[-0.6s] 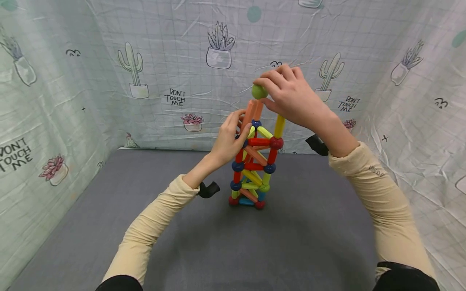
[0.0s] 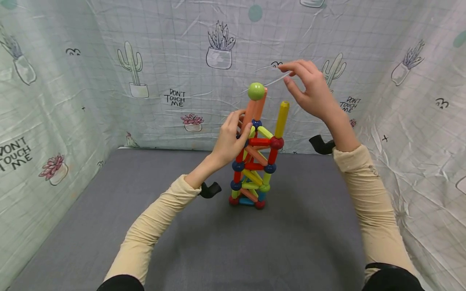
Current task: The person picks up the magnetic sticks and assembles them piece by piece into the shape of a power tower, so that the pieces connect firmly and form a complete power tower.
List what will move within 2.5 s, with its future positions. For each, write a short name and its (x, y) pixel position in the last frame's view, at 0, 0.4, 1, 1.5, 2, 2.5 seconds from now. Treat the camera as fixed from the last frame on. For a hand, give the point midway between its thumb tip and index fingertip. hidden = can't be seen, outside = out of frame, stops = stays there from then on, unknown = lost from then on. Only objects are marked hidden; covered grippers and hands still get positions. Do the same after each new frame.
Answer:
green magnetic ball: (256, 91) (256, 91) (256, 91) (259, 91) (259, 91) (266, 93)
left hand: (249, 118) (248, 117) (250, 114) (251, 114) (251, 97) (258, 90)
right hand: (280, 74) (274, 83) (263, 92) (266, 96) (284, 114) (273, 118)

